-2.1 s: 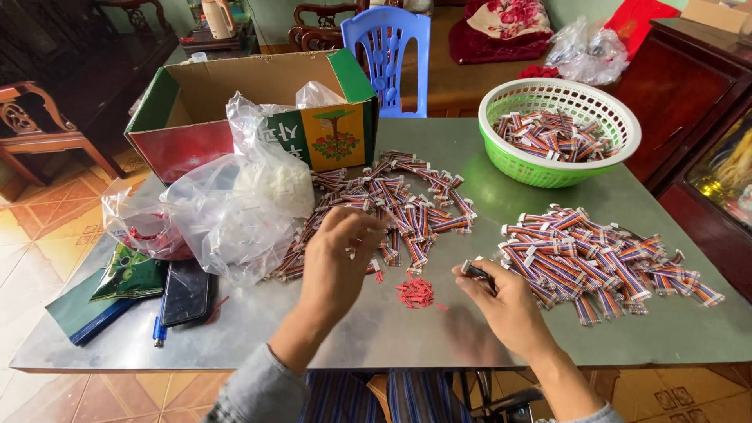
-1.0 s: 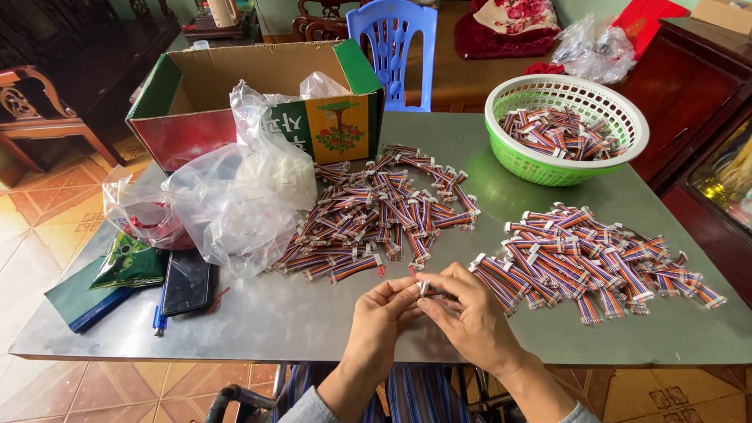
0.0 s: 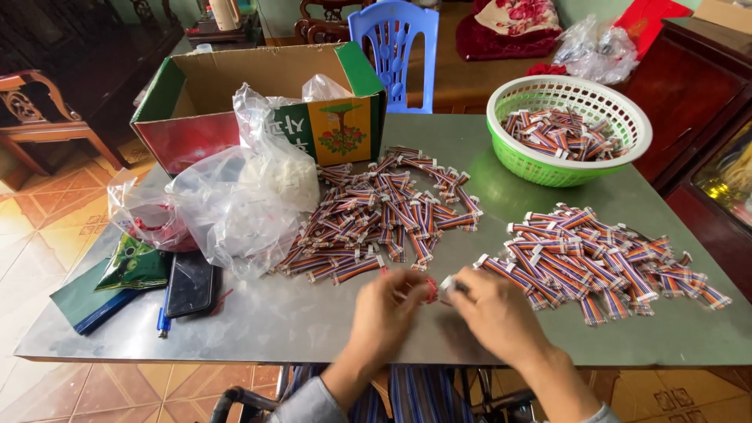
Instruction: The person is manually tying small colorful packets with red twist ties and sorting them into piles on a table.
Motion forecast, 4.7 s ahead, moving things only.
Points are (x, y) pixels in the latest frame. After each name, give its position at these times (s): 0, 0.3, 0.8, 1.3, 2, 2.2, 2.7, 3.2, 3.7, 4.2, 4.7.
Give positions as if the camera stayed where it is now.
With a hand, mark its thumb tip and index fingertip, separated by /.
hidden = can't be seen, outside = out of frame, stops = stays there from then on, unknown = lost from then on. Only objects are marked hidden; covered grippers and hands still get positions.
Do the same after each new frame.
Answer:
small black hand tool: (458, 286) (488, 284) (457, 291) (467, 293) (449, 299) (452, 286) (439, 296) (446, 286) (484, 272) (472, 279) (485, 295)
striped ribbon cable with white ends: (448, 284) (485, 263) hidden hidden hidden hidden hidden hidden hidden hidden hidden
striped ribbon cable with white ends: hidden hidden (384, 236) (442, 269) (425, 287) (430, 281) (445, 288) (433, 291) (489, 262) hidden hidden
left hand: (422, 284)/(424, 277) (380, 268)/(379, 255) (385, 242)/(389, 236) (418, 281)/(416, 273) (423, 286)/(430, 281) (420, 282)/(421, 277) (429, 291)/(430, 288) (419, 288)/(423, 286) (351, 264)/(358, 253) (351, 274)/(356, 262) (346, 264)/(358, 255)
right hand: (452, 293)/(465, 294) (471, 292)/(477, 280) (453, 296)/(454, 292) (447, 294)/(435, 279) (427, 299)/(422, 276) (438, 288)/(438, 294) (440, 298)/(457, 316) (427, 308)/(441, 292) (473, 281)/(474, 277) (461, 289)/(455, 283) (473, 311)/(467, 305)

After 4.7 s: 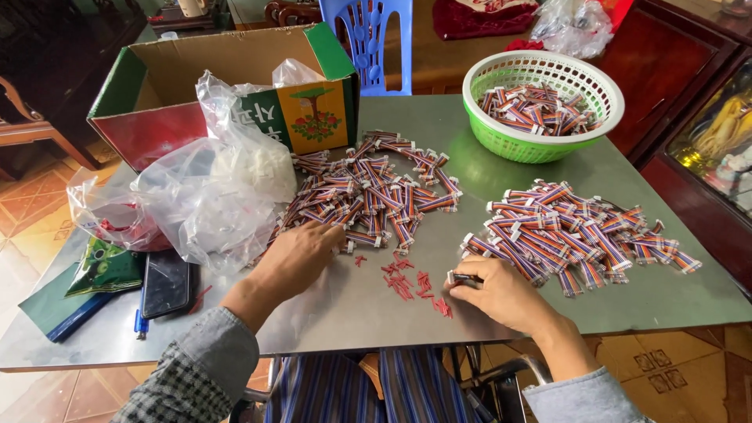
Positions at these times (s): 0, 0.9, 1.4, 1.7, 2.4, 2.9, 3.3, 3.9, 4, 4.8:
small black hand tool: (466, 277) (458, 301) (465, 274) (452, 279) (440, 275) (428, 285) (417, 283) (489, 248) (474, 258) (484, 249)
striped ribbon cable with white ends: hidden (386, 238) (418, 256) (416, 272) (417, 277) (432, 276) (429, 273) (474, 253) hidden hidden
left hand: (327, 254)/(338, 245) (364, 257)/(364, 247) (390, 269)/(391, 260) (398, 275)/(403, 264) (406, 278)/(408, 273) (414, 283)/(414, 277) (406, 281)/(406, 277) (337, 256)/(348, 242) (338, 257)/(347, 244) (333, 214)/(345, 207)
right hand: (455, 293)/(449, 288) (453, 309)/(456, 298) (433, 275)/(427, 273) (430, 283)/(426, 262) (420, 288)/(423, 288) (427, 288)/(446, 302) (418, 290)/(432, 300) (478, 258)/(481, 251) (461, 270)/(461, 259) (473, 250)/(470, 247)

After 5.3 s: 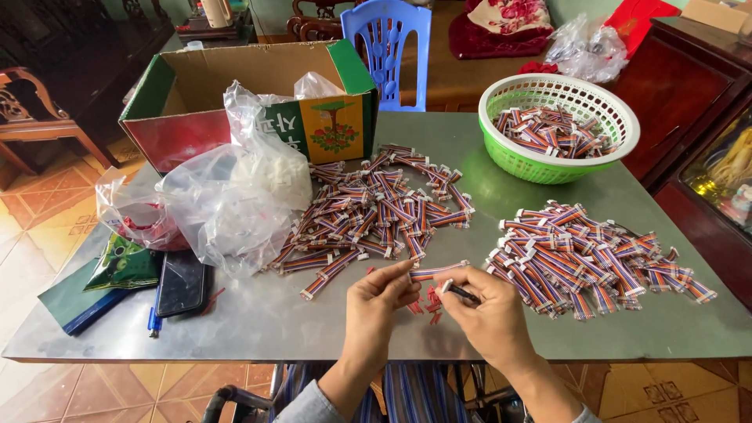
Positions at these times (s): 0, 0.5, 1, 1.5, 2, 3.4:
small black hand tool: (463, 294) (456, 293) (445, 297) (435, 296) (438, 298) (465, 273)
striped ribbon cable with white ends: (437, 271) (431, 287) (442, 287) (439, 288) (438, 289) hidden
left hand: (407, 277)/(413, 262) (420, 287)/(424, 281) (419, 288)/(421, 282) (424, 291)/(422, 288) (423, 293)/(424, 290) (363, 212)/(372, 199)
right hand: (439, 293)/(433, 285) (428, 298)/(425, 278) (438, 298)/(456, 313) (435, 301)/(450, 318) (437, 302)/(454, 317) (453, 278)/(447, 271)

